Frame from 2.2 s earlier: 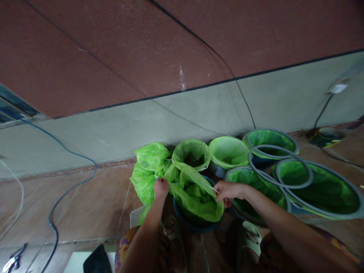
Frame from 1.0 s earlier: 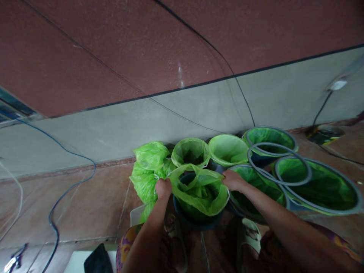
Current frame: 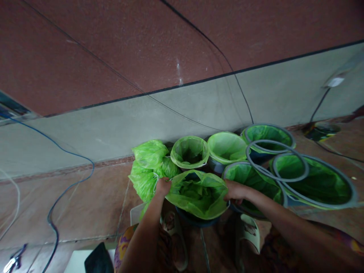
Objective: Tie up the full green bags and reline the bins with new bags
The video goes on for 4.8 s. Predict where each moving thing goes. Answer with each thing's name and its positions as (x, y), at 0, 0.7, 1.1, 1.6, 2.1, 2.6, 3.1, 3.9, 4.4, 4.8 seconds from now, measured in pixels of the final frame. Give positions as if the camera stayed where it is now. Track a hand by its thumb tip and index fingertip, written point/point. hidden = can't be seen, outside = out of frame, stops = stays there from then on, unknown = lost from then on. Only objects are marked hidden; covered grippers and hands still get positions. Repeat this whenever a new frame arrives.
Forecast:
full green drawstring bag: (197, 195) (196, 195) (195, 194) (197, 198) (200, 196) (198, 196) (198, 196) (200, 203) stops
left hand: (170, 182)/(170, 181) (179, 162)/(179, 159) (176, 158)/(175, 153) (198, 163)/(199, 160) (203, 170)/(204, 173) (192, 172)/(197, 176) (187, 171)/(192, 174) (206, 185)/(208, 190) (197, 174)/(200, 179) (196, 178)/(203, 175)
right hand: (224, 203)/(221, 197) (214, 163)/(209, 153) (217, 156)/(210, 146) (191, 180)/(191, 177) (205, 155)/(205, 160) (210, 153)/(210, 156) (214, 179)/(217, 180) (204, 168)/(205, 170) (204, 181)/(203, 184) (203, 176)/(202, 176)

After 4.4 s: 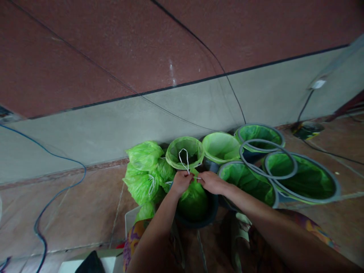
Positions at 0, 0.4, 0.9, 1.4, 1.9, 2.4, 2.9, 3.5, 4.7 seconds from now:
left hand: (192, 175)/(195, 180) (191, 179)/(198, 176) (197, 178)/(200, 175) (188, 175)/(192, 177) (184, 173)/(185, 179) (193, 170)/(192, 174) (199, 175)/(198, 180) (197, 172)/(195, 174) (195, 176)/(193, 168)
right hand: (199, 182)/(198, 185) (199, 177)/(197, 177) (196, 180)/(192, 178) (205, 170)/(204, 172) (210, 169)/(210, 174) (202, 162)/(200, 161) (201, 176)/(191, 167) (197, 176)/(198, 181) (195, 176)/(197, 181)

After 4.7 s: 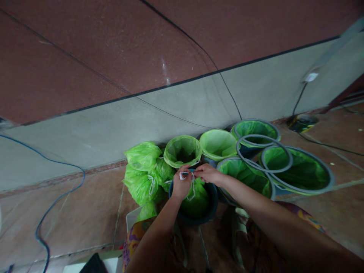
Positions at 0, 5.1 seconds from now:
full green drawstring bag: (195, 199) (114, 192)
left hand: (192, 174)/(191, 167) (135, 172)/(140, 173)

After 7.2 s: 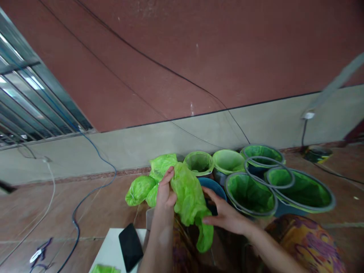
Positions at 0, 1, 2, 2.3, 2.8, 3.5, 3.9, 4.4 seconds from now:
empty green bin liner: (191, 199) (188, 184) (180, 179) (202, 194) (227, 187) (228, 158) (216, 189) (214, 183)
right hand: (203, 217)/(198, 187) (215, 210)/(205, 194) (192, 205)/(188, 206) (219, 176)/(219, 176) (254, 166)/(254, 167) (284, 166)/(284, 159) (254, 200)/(249, 196) (267, 194)/(266, 192)

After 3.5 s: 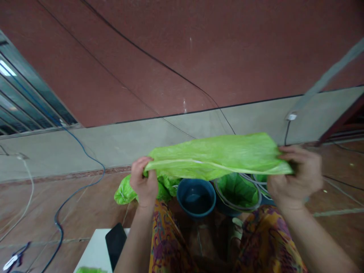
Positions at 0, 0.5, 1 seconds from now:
empty green bin liner: (216, 157) (206, 187) (203, 182)
left hand: (154, 170)/(154, 162) (173, 189)/(172, 183) (155, 187)/(158, 186)
right hand: (268, 165)/(268, 158) (240, 197)/(236, 193) (252, 191)/(251, 189)

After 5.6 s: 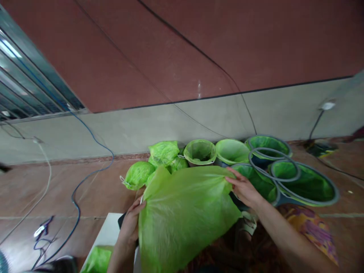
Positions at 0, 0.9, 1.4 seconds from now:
empty green bin liner: (185, 211) (278, 174) (283, 174)
right hand: (226, 178)/(226, 168) (359, 204)/(356, 176) outside

